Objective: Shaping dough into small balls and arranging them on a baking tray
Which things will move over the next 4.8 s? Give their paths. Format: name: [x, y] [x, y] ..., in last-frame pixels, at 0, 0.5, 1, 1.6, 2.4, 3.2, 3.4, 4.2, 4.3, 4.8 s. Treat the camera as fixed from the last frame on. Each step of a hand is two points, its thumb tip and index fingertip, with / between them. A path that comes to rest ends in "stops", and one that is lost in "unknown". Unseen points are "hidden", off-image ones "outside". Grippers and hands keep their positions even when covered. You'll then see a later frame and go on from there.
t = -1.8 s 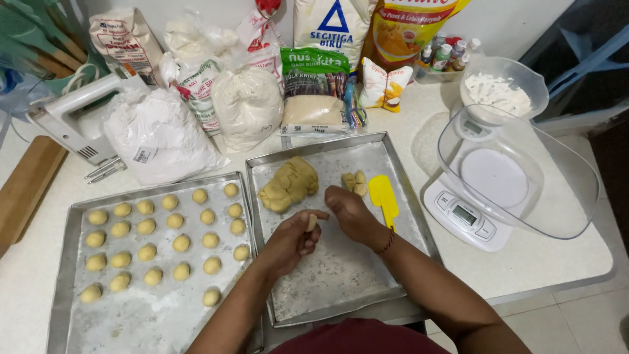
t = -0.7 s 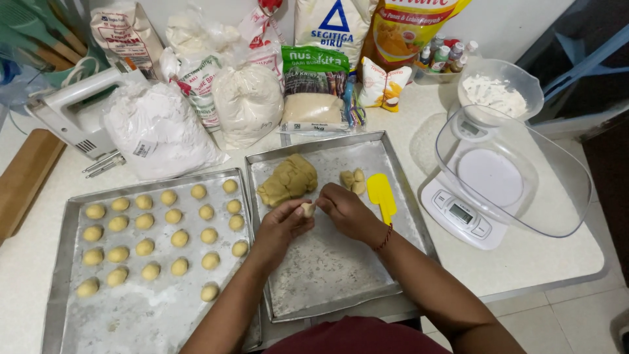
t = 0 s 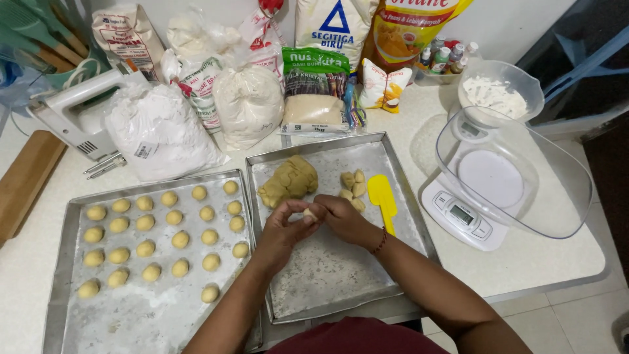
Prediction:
small dough ball: [310, 213] [311, 211] [308, 212] [303, 208] [306, 223] [296, 221] [306, 213] hidden hidden hidden
left hand: [311, 216]/[308, 204] [307, 214]/[305, 204] [307, 214]/[306, 204] [304, 208]/[306, 198] [305, 210]/[310, 210] [294, 203]/[301, 207] [277, 197]/[309, 200] [282, 186]/[330, 175] [280, 183]/[327, 176] [251, 188]/[306, 190]
right hand: [313, 204]/[318, 220] [321, 195]/[325, 214] [322, 193]/[326, 207] [312, 203]/[314, 205] [307, 217]/[307, 212] [295, 237]/[302, 221] [303, 222]/[310, 207] [302, 202]/[305, 160] [282, 231]/[280, 181] [289, 221]/[287, 180]

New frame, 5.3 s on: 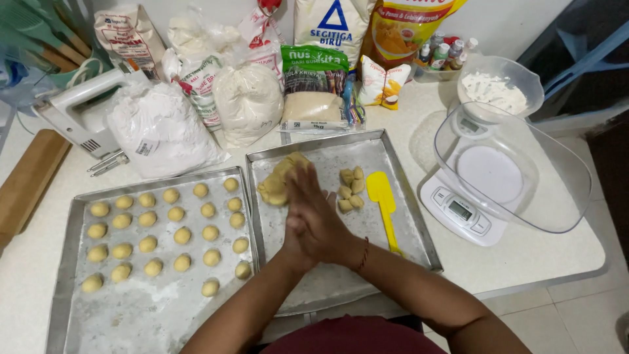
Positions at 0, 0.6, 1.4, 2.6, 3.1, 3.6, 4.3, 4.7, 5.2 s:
small dough ball: hidden hidden [301, 226] [177, 301] [176, 294] stops
left hand: [266, 181]/[306, 196] [273, 180]/[297, 179] [289, 190]/[322, 198] [184, 305]/[180, 299] [189, 305]/[175, 291] [188, 304]/[184, 286] [244, 284]/[238, 262] [244, 287]/[237, 275] [284, 243]/[277, 229]
right hand: [289, 221]/[284, 177] [291, 227]/[272, 203] [333, 165]/[316, 147] [322, 211]/[323, 213] [324, 212]/[323, 213] [325, 212]/[324, 214] [326, 212]/[325, 213] [330, 205]/[324, 203] [309, 227]/[304, 221]

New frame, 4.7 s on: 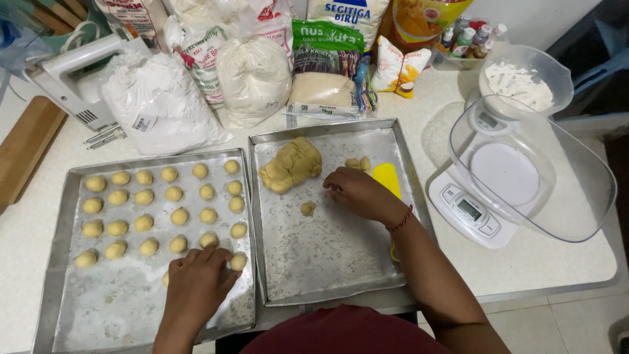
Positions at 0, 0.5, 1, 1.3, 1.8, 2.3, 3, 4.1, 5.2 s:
small dough scrap: [308, 208] [307, 211] [317, 195] [308, 202] [311, 202] [310, 197] hidden [312, 199] hidden
small dough portion: [353, 163] [353, 163] [353, 163] [352, 166] [397, 136] [499, 171] [506, 172] [506, 172] [350, 193]
left hand: [238, 273]/[233, 261] [282, 233]/[275, 217] [318, 191]/[325, 187] [317, 206]/[319, 189] [316, 207]/[316, 190] [319, 202]/[317, 192] [316, 190]/[315, 197] [316, 199]/[318, 192] [321, 195]/[325, 187]
right hand: [332, 195]/[326, 193] [309, 216]/[304, 210] [324, 191]/[321, 188] [360, 163]/[358, 150] [387, 147]/[408, 132] [500, 151]/[507, 163] [314, 209]/[301, 192] [433, 149]/[430, 139] [317, 208]/[312, 190]

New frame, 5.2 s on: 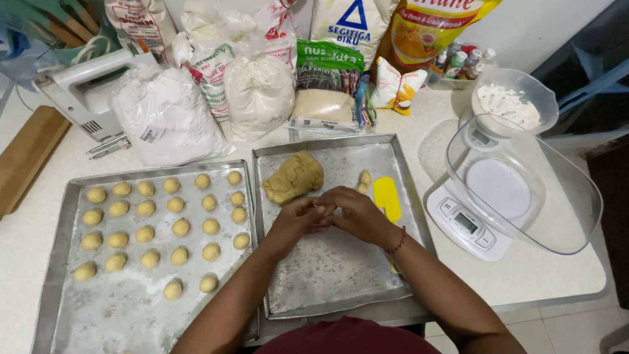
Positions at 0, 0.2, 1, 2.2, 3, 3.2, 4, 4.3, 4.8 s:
small dough portion: [356, 204] [328, 208] [337, 211] [514, 192] [519, 193] [519, 193] [519, 193] [519, 193] [510, 187]
left hand: [325, 206]/[328, 199] [321, 206]/[322, 198] [328, 212]/[316, 196] [311, 219]/[322, 199] [315, 203]/[311, 181] [317, 207]/[318, 185] [326, 214]/[319, 221] [321, 209]/[317, 205] [321, 211]/[317, 197]
right hand: [321, 219]/[318, 202] [321, 215]/[316, 198] [328, 218]/[325, 210] [528, 191]/[524, 177] [315, 225]/[329, 211] [312, 230]/[324, 216] [323, 227]/[331, 216] [420, 178]/[422, 171] [512, 188]/[506, 186]

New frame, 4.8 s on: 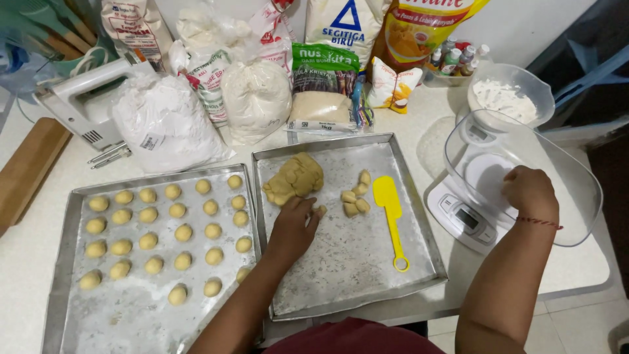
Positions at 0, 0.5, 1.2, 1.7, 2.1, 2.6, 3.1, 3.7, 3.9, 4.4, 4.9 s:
small dough portion: [508, 183] [321, 219] [321, 219] [320, 219] [306, 204] [306, 209] [309, 205] [313, 201] [309, 207] [311, 205] [313, 203]
left hand: [320, 213]/[316, 200] [321, 200]/[332, 205] [313, 195]/[316, 219] [289, 185]/[298, 223] [291, 187]/[314, 193] [301, 194]/[315, 199] [317, 210]/[308, 188] [304, 194]/[318, 200] [301, 194]/[317, 202] [314, 204]/[308, 189] [304, 192]/[318, 197]
right hand: [510, 183]/[504, 182] [329, 215]/[316, 172] [305, 225]/[314, 222] [312, 223]/[318, 211] [303, 223]/[308, 202] [310, 214]/[310, 208] [308, 226]/[307, 207] [313, 209]/[317, 190] [314, 211]/[314, 207] [308, 220]/[309, 206] [311, 212]/[319, 191]

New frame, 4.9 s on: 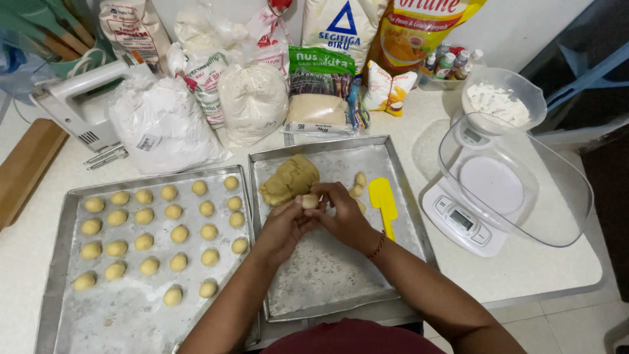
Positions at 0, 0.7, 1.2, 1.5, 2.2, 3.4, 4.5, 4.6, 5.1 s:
small dough portion: [310, 202] [310, 202] [310, 202] [311, 212] [316, 211] [316, 217] stops
left hand: [301, 192]/[315, 197] [313, 205]/[308, 192] [301, 194]/[315, 199] [304, 200]/[317, 208] [303, 193]/[322, 199] [304, 195]/[322, 214] [314, 205]/[320, 213] stops
right hand: [307, 211]/[315, 190] [305, 220]/[306, 207] [311, 208]/[315, 184] [314, 207]/[311, 207] [314, 203]/[320, 210] [315, 206]/[323, 212] [313, 209]/[316, 212] [317, 204]/[322, 214] [339, 176]/[330, 184]

